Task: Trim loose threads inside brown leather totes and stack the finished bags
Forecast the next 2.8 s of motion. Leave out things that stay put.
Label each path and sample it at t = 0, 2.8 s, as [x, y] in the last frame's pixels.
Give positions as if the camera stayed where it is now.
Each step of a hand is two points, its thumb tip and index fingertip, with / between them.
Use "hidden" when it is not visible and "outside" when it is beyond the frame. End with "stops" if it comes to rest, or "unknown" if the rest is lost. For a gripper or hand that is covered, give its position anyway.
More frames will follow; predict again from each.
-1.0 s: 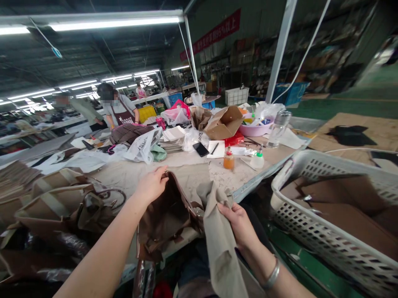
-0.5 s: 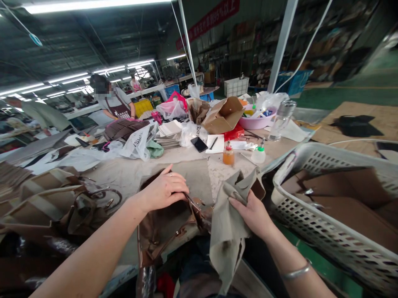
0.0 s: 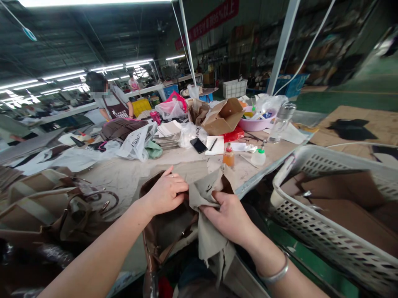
brown leather tote bag: [169, 225] [161, 198]
grey cloth: [213, 222] [197, 189]
left hand: [185, 193]/[182, 198] [210, 211]/[203, 191]
right hand: [204, 204]/[204, 207] [197, 192]/[199, 185]

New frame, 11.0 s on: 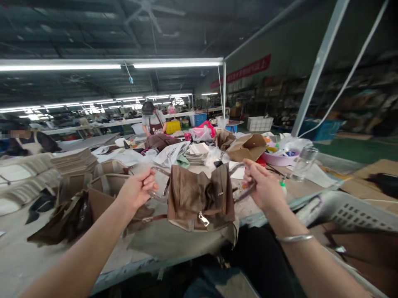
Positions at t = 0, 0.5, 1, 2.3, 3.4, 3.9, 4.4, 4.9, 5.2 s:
brown leather tote bag: [200, 203] [179, 207] [182, 205] [189, 211] [187, 206] [188, 205] [188, 203] stops
left hand: [151, 171]/[152, 175] [162, 216]/[157, 202] [170, 199]/[170, 190] [174, 200]/[176, 195] [176, 195]/[177, 192] [177, 196]/[178, 192] [179, 194]/[179, 189] [179, 193]/[178, 189] [185, 188]/[183, 182]

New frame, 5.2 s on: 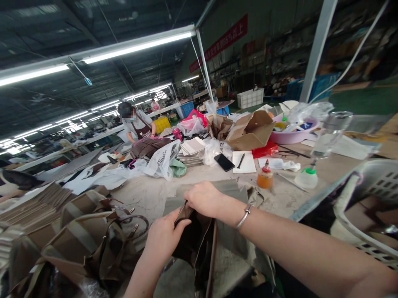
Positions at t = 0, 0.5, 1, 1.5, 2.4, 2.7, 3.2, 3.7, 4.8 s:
brown leather tote bag: [198, 246] [196, 241] [197, 244] [198, 240] [200, 236] [199, 237] [199, 232] [201, 236] [199, 244]
left hand: [184, 220]/[180, 208] [183, 213]/[184, 214] [184, 212]/[184, 215] [187, 205]/[186, 208] [187, 205]/[185, 205] [194, 201]/[193, 195] [193, 196]/[192, 190] [197, 190]/[198, 191] [194, 186]/[195, 191]
right hand: [188, 202]/[191, 203] [194, 200]/[194, 196] [192, 196]/[194, 195] [194, 195]/[196, 194] [196, 187]/[198, 188] [196, 188]/[199, 188] [221, 190]/[217, 180] [256, 253]/[246, 237] unknown

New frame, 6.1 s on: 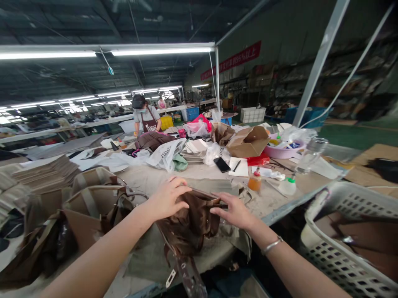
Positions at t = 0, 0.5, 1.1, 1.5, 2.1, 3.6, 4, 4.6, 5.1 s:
brown leather tote bag: [188, 228] [185, 223] [186, 220] [186, 217] [187, 219] [187, 216] [186, 217] [187, 217] [190, 216]
left hand: [188, 204]/[191, 192] [195, 196]/[190, 198] [195, 191]/[191, 193] [196, 190]/[192, 192] [195, 189]/[192, 192] [191, 188]/[190, 189] [191, 187]/[190, 188] [184, 186]/[184, 171] [182, 189]/[179, 185]
right hand: [213, 209]/[211, 196] [210, 202]/[206, 199] [211, 198]/[210, 195] [203, 194]/[204, 198] [203, 192]/[208, 198] [200, 191]/[206, 196] [200, 190]/[205, 196] [196, 187]/[201, 190] [199, 187]/[203, 190]

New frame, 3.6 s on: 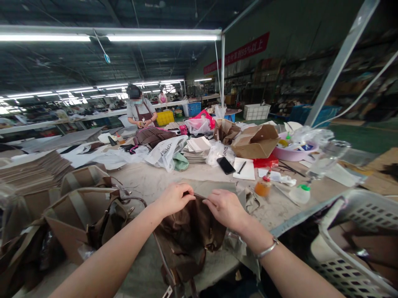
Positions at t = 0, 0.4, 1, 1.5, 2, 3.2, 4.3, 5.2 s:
brown leather tote bag: [188, 232] [188, 233] [189, 232] [192, 231] [191, 232] [190, 232] [195, 229] [195, 225]
left hand: [194, 197]/[193, 197] [194, 195]/[193, 196] [187, 196]/[187, 176] [183, 196]/[180, 192] [181, 196]/[179, 191] [176, 193]/[175, 198] [179, 193]/[177, 196] [180, 192]/[177, 195]
right hand: [205, 201]/[211, 206] [204, 200]/[211, 206] [200, 195]/[205, 199] [203, 195]/[208, 199] [204, 194]/[208, 197] [206, 191]/[209, 195] [194, 193]/[203, 196] [190, 193]/[191, 192]

